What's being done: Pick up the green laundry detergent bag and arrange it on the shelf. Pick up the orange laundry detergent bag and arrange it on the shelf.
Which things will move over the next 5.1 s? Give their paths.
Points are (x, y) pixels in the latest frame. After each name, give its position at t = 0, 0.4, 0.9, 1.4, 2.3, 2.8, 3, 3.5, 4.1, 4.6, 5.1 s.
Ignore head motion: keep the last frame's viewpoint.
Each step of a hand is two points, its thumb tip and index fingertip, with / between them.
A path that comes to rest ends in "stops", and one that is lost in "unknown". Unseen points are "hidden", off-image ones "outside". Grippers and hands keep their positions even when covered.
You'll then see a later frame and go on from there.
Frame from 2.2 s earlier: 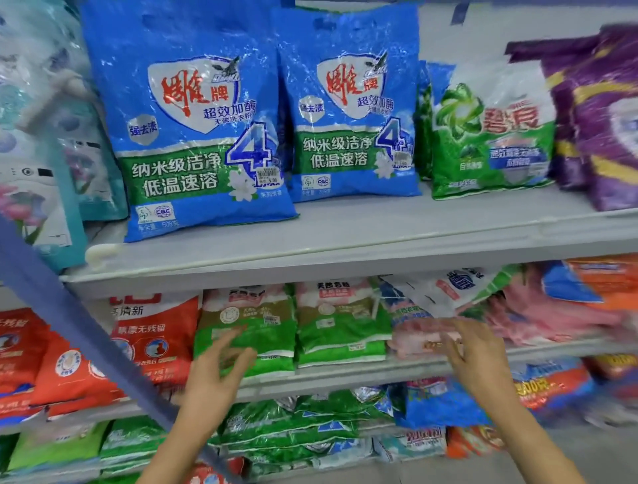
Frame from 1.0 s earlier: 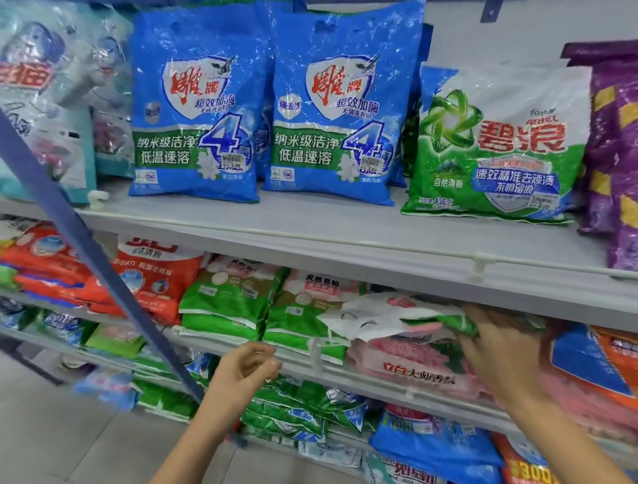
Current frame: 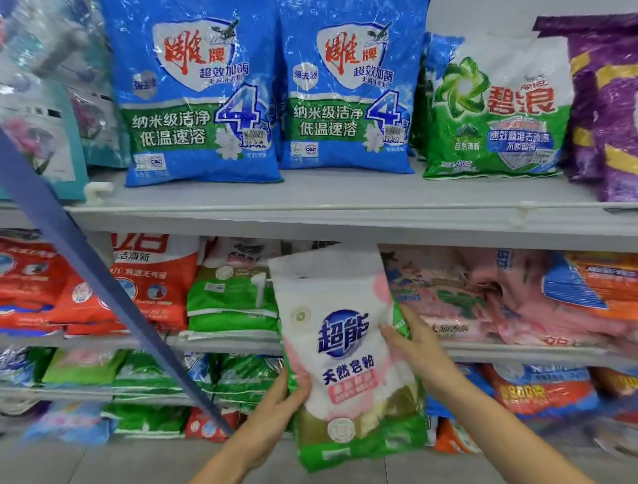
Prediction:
green and white detergent bag: (346, 354) (335, 290) (331, 283) (334, 288) (328, 276) stops
orange Tide detergent bag: (595, 284) (595, 284) (595, 284) (595, 284) (595, 284) outside outside outside outside (591, 245) outside
left hand: (317, 377)/(305, 354) (296, 273)/(290, 268) (300, 274)/(302, 257) (327, 274)/(308, 279) (422, 325)/(425, 318) (515, 330)/(521, 328) (533, 330)/(542, 327) outside outside (609, 368)/(493, 287) unknown
right hand: (377, 325)/(378, 302) (364, 250)/(364, 254) (363, 271)/(364, 275) (341, 287)/(353, 265) (632, 327)/outside (637, 332)/(634, 296) (635, 296)/outside outside outside outside outside

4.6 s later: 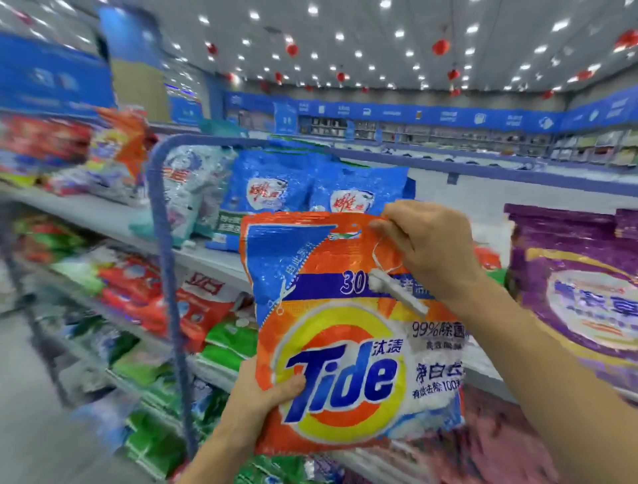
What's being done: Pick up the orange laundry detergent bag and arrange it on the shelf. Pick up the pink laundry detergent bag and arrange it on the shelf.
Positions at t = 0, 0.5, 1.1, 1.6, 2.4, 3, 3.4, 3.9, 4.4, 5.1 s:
orange Tide detergent bag: (354, 329) (12, 305) outside (49, 158) (99, 172) (40, 154) (40, 154) hidden hidden hidden
left hand: (315, 391)/(314, 345) outside outside outside/(10, 162) (77, 165)/(91, 169) (25, 169)/(15, 161) (67, 259)/(58, 256) (121, 330)/(115, 336) (253, 336)/(252, 342) (312, 385)/(318, 393)
right hand: (371, 217)/(396, 232) (58, 280)/(95, 247) (8, 202)/outside (55, 142)/(51, 155) (105, 162)/(102, 170) (50, 201)/(44, 195) outside outside outside outside

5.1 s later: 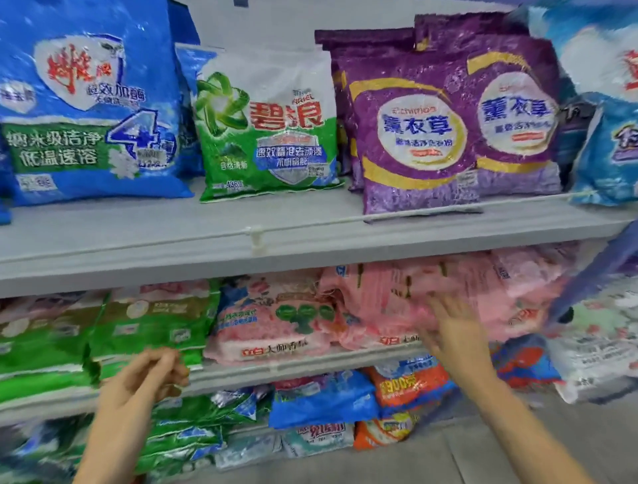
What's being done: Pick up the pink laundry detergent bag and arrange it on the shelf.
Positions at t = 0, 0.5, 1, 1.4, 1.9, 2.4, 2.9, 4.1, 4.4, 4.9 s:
pink floral detergent bag: (414, 291) (406, 287) (372, 291) (370, 379) (365, 377) (282, 311) (273, 311) (264, 311) stops
left hand: (168, 357)/(179, 362) (157, 389)/(173, 388) (223, 388)/(232, 389) (282, 356)/(321, 366) (301, 344)/(305, 339) (241, 281)/(230, 271) (247, 276)/(241, 274) (267, 319)/(273, 315) (360, 308)/(366, 304) (395, 308)/(399, 303)
right hand: (420, 338)/(425, 309) (429, 321)/(414, 288) (380, 278)/(398, 276) (375, 332)/(375, 343) (421, 338)/(413, 344) (321, 286)/(319, 281) (327, 302)/(321, 288) (513, 325)/(510, 312) (528, 310)/(518, 270) (500, 254)/(506, 256)

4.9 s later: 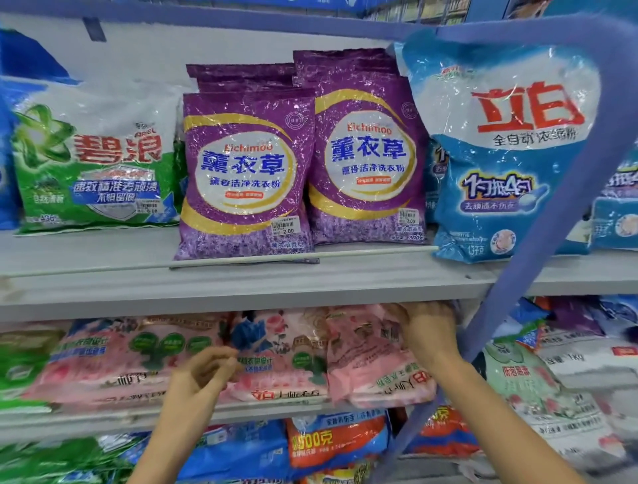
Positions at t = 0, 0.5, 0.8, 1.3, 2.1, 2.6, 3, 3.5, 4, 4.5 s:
pink and blue OMO detergent bag: (419, 319) (287, 348) (273, 372) (206, 429) outside hidden hidden hidden outside outside
left hand: (236, 362)/(241, 357) (283, 403)/(252, 341) (234, 376)/(232, 350) (169, 429)/(137, 387) outside unknown
right hand: (386, 305)/(394, 308) (330, 312)/(313, 316) (302, 298)/(276, 305) (264, 310)/(245, 325) outside unknown

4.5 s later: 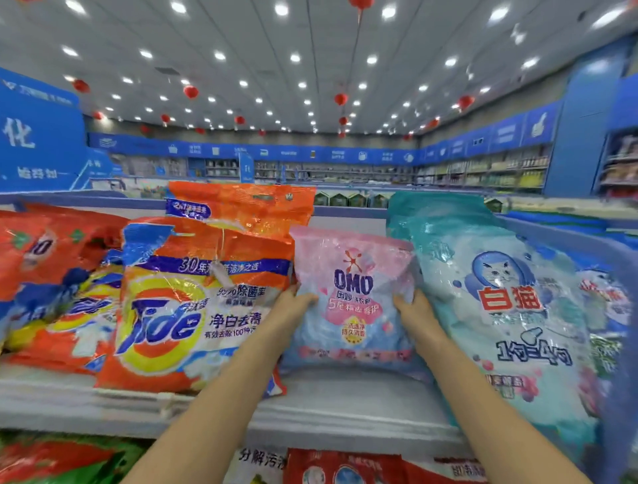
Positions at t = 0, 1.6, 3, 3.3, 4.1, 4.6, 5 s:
pink and blue OMO detergent bag: (351, 301) (341, 280) (458, 360) hidden hidden hidden hidden
left hand: (313, 298)/(311, 290) (288, 254)/(305, 271) outside outside outside outside outside
right hand: (393, 296)/(397, 291) (382, 244)/(385, 245) unknown

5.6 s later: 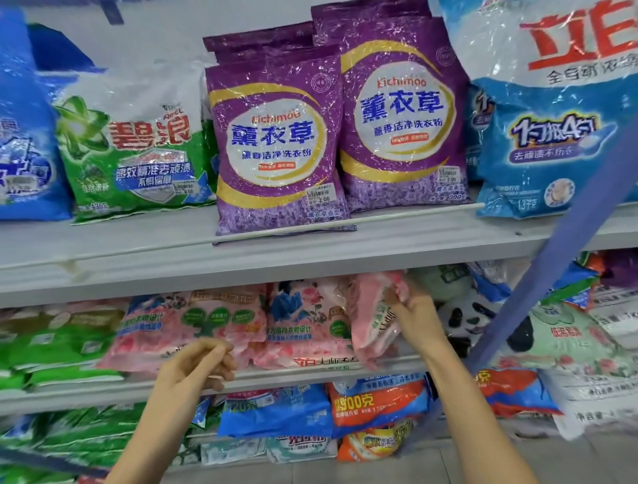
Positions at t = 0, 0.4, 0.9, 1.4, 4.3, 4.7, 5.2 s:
pink floral detergent bag: (374, 312) (332, 320) (328, 319) (333, 314) (348, 317) (341, 314) (340, 311)
left hand: (224, 348)/(234, 353) (232, 293)/(250, 303) (311, 321)/(296, 302) (313, 313)/(299, 279) (302, 318)/(291, 289) (317, 318)/(296, 293) (314, 321)/(294, 293)
right hand: (388, 295)/(380, 295) (308, 336)/(292, 327) (374, 309)/(380, 320) (378, 291)/(380, 302) (377, 268)/(377, 272) (388, 287)/(394, 301) (387, 281)/(380, 290)

